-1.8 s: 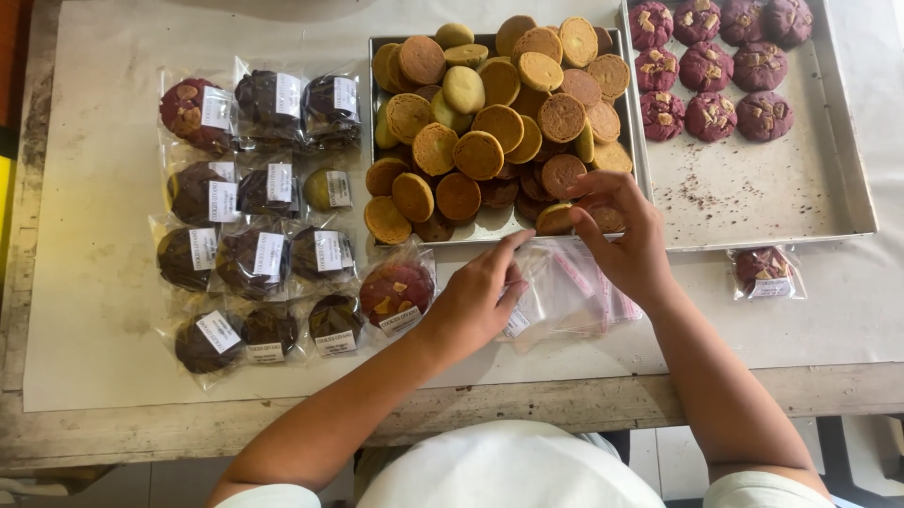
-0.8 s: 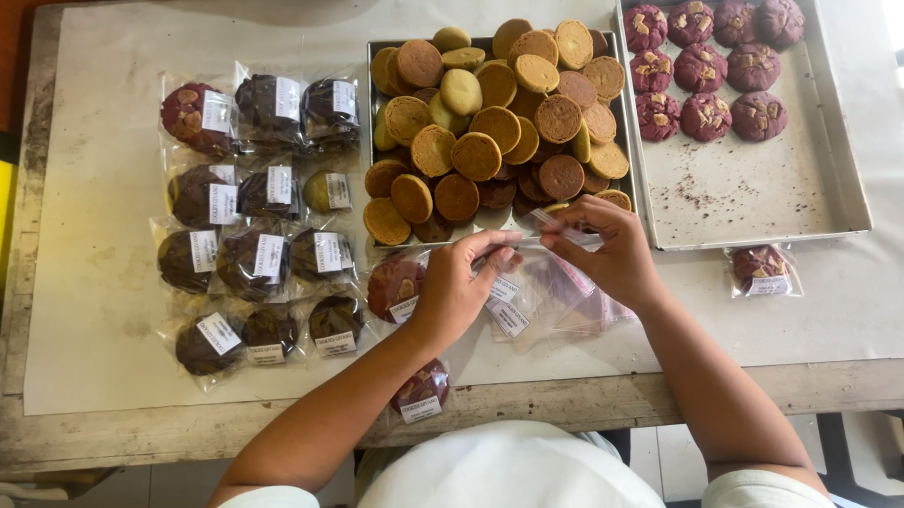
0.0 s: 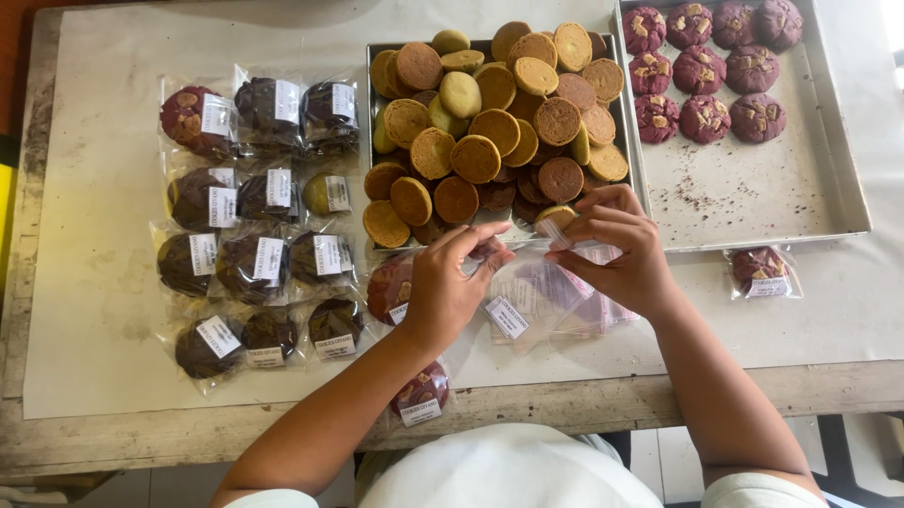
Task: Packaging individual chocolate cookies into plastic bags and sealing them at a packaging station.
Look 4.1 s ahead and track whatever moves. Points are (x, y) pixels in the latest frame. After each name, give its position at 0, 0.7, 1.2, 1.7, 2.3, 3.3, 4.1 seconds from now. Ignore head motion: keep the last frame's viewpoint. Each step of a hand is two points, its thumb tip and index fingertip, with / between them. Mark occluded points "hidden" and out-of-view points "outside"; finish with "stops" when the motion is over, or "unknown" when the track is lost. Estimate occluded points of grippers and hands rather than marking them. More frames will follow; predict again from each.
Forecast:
red cookie with almond flakes: (757, 117) (757, 117) (757, 117) (757, 117) (757, 117) (777, 133) (753, 135)
clear labeled plastic bag: (523, 251) (525, 264) (524, 261) (524, 257) (527, 263) (531, 271) (536, 267)
left hand: (515, 251)/(509, 225) (527, 278)/(527, 246) (521, 257)/(529, 220) (517, 256)/(530, 238) (516, 258)/(526, 242) (524, 267)/(533, 253) (527, 266)/(536, 253)
right hand: (547, 256)/(562, 246) (543, 263)/(519, 256) (531, 272)/(516, 258) (528, 276)/(514, 263) (760, 114)/(799, 81) (750, 130)/(786, 108) (721, 159)/(768, 105)

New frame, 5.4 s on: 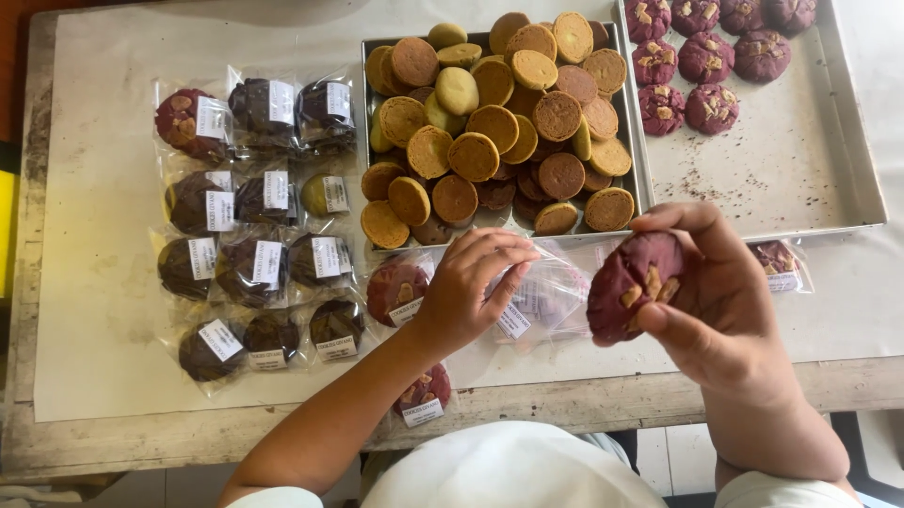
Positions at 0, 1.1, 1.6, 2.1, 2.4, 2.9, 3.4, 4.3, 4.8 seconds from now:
red cookie with almond flakes: (637, 286) (641, 186) (624, 183) (623, 183) (611, 200) (602, 211) (600, 206) (601, 225) (555, 237)
clear labeled plastic bag: (534, 270) (533, 268) (537, 267) (536, 267) (536, 267) (538, 265) (538, 264) (517, 238) (519, 236)
left hand: (526, 267)/(534, 253) (527, 269)/(536, 253) (524, 267)/(530, 252) (525, 266)/(530, 253) (523, 262)/(530, 248) (524, 263)/(531, 254) (522, 262)/(532, 252) (494, 238)/(503, 218) (496, 237)/(508, 220)
right hand: (647, 317)/(646, 233) (636, 197)/(666, 147) (629, 191)/(645, 161) (636, 185)/(646, 159) (623, 206)/(639, 172) (618, 213)/(632, 177) (612, 211)/(631, 179) (611, 237)/(643, 210) (567, 246)/(565, 247)

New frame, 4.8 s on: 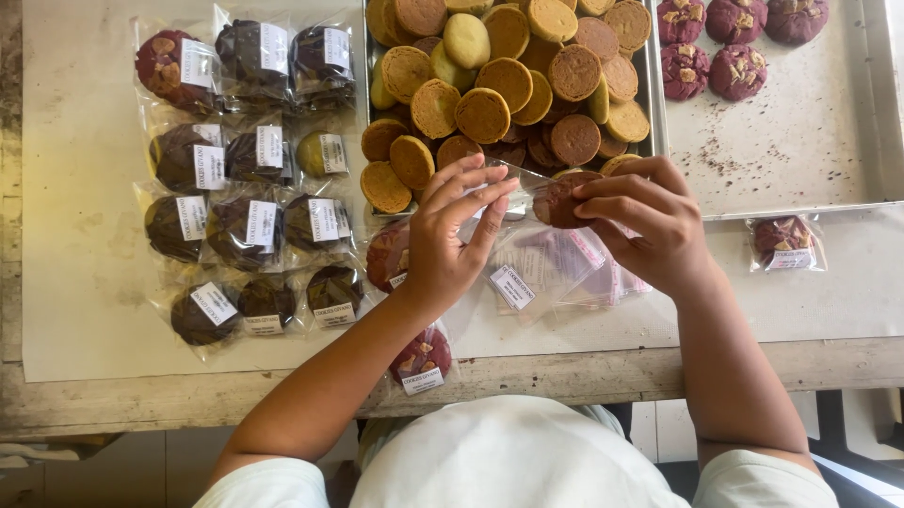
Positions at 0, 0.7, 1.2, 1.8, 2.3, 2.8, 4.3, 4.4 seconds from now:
red cookie with almond flakes: (569, 200) (554, 208) (544, 202) (538, 204) (536, 209) (535, 204) (519, 195) (518, 195)
left hand: (504, 201)/(517, 183) (508, 204)/(520, 184) (517, 212)/(525, 185) (543, 245)/(531, 175) (539, 248)/(537, 174) (503, 201)/(521, 151) (505, 205)/(500, 151) (504, 205)/(501, 152)
right hand: (578, 213)/(576, 214) (578, 219)/(566, 229) (571, 215)/(563, 221) (567, 208)/(569, 216) (566, 211)/(568, 217) (560, 205)/(571, 212) (550, 215)/(569, 194) (550, 215)/(570, 194)

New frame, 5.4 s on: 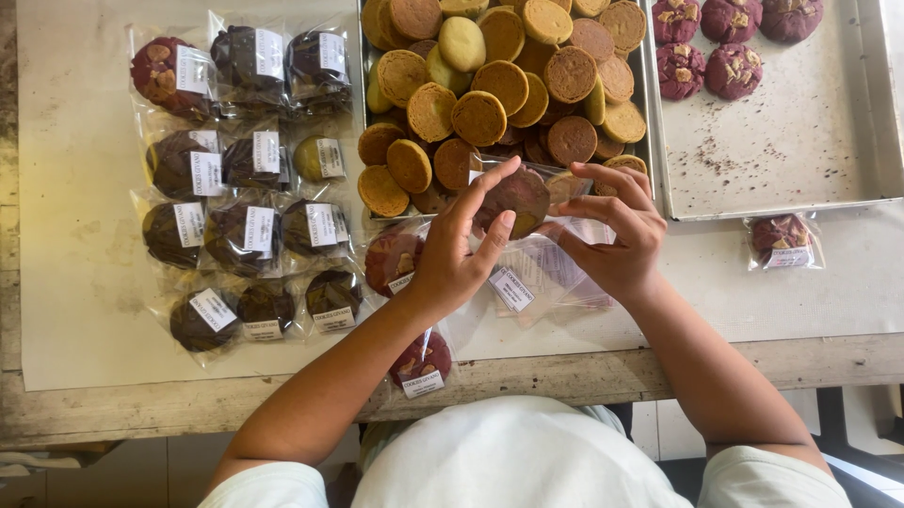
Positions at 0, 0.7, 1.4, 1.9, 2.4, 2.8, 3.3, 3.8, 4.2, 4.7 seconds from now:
red cookie with almond flakes: (511, 203) (522, 212) (541, 222) (538, 242) (540, 246) (532, 244) (526, 244) (530, 244) (535, 241) (547, 226)
clear labeled plastic bag: (523, 200) (531, 213) (541, 225) (540, 239) (540, 239) (535, 238) (529, 238) (530, 244) (535, 241) (547, 226)
left hand: (510, 215)/(519, 161) (523, 224)/(532, 173) (555, 293)/(550, 192) (546, 266)/(550, 231) (534, 253)/(516, 264) (521, 241)/(515, 260) (515, 235)/(506, 256) (515, 236)/(496, 266) (507, 226)/(506, 258) (526, 238)/(518, 208)
right hand: (543, 218)/(558, 206) (569, 199)/(575, 154) (568, 208)/(578, 205) (576, 217)/(585, 208) (569, 210)/(597, 181) (561, 212)/(583, 186) (552, 227)/(554, 211) (535, 265)/(536, 213) (536, 263)/(547, 231) (545, 249)/(557, 222)

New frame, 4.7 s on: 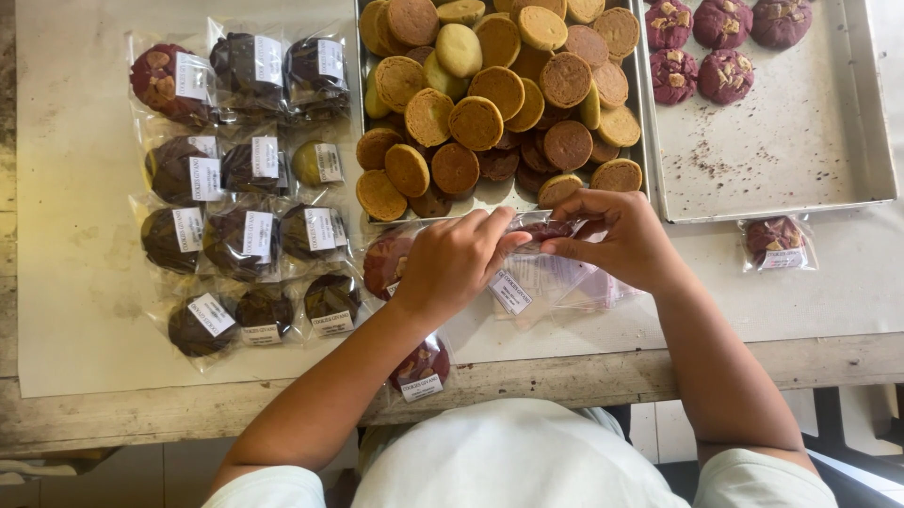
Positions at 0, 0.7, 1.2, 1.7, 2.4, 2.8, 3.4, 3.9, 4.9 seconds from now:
red cookie with almond flakes: (544, 230) (544, 238) (549, 248) (561, 238) (544, 257) (541, 258) (784, 227) (781, 245) (792, 255)
clear labeled plastic bag: (544, 230) (544, 238) (549, 250) (562, 242) (546, 260) (542, 261) (784, 231) (781, 247) (792, 258)
left hand: (522, 241)/(515, 212) (536, 251)/(525, 223) (533, 249)/(509, 263) (522, 237)/(499, 216) (542, 265)/(518, 282) (542, 257)/(514, 282) (536, 267)/(534, 262) (540, 265)/(535, 259) (532, 259)/(525, 241)
right hand: (542, 252)/(553, 226) (547, 259)/(556, 230) (566, 219)/(568, 218) (575, 196)/(577, 199) (577, 200)/(557, 195) (569, 197)/(561, 220) (825, 211)/(827, 186) (816, 224)/(823, 217) (745, 250)/(880, 219)

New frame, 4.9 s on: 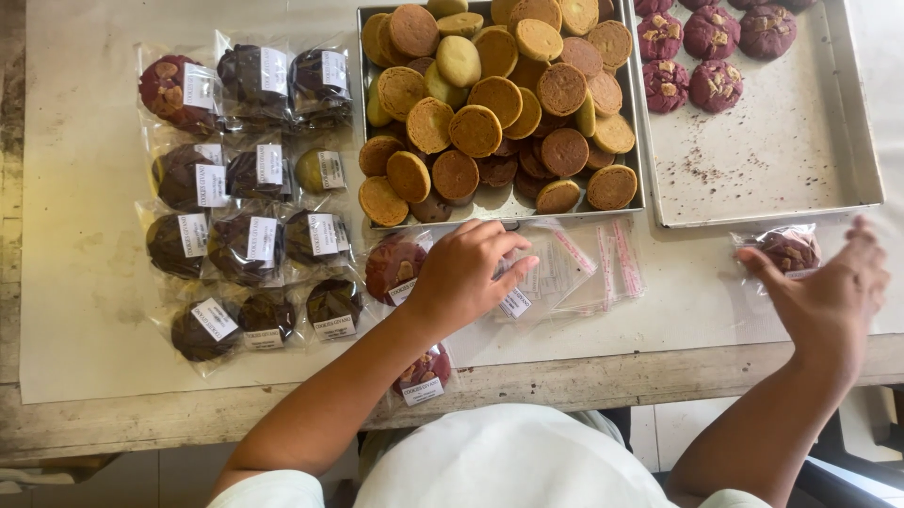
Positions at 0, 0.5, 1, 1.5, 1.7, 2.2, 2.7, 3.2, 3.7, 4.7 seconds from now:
clear labeled plastic bag: (542, 271) (538, 266) (543, 238) (532, 248) (533, 244) (529, 240) (533, 239) (660, 119) (524, 208) (527, 214)
left hand: (533, 263)/(526, 246) (509, 266)/(504, 239) (517, 237)/(511, 238) (520, 233)/(526, 204) (520, 233)/(514, 199) (526, 238)/(520, 207) (527, 238)/(527, 209) (490, 235)/(534, 211) (465, 207)/(495, 167) (481, 212)/(506, 164)
right hand: (740, 253)/(869, 223) (575, 199)/(594, 147) (560, 232)/(565, 183) (559, 212)/(561, 187) (648, 164)/(627, 166) (537, 245)/(551, 205) (524, 257)/(537, 243) (678, 184)/(660, 157) (532, 262)/(520, 229) (517, 250)/(514, 226)

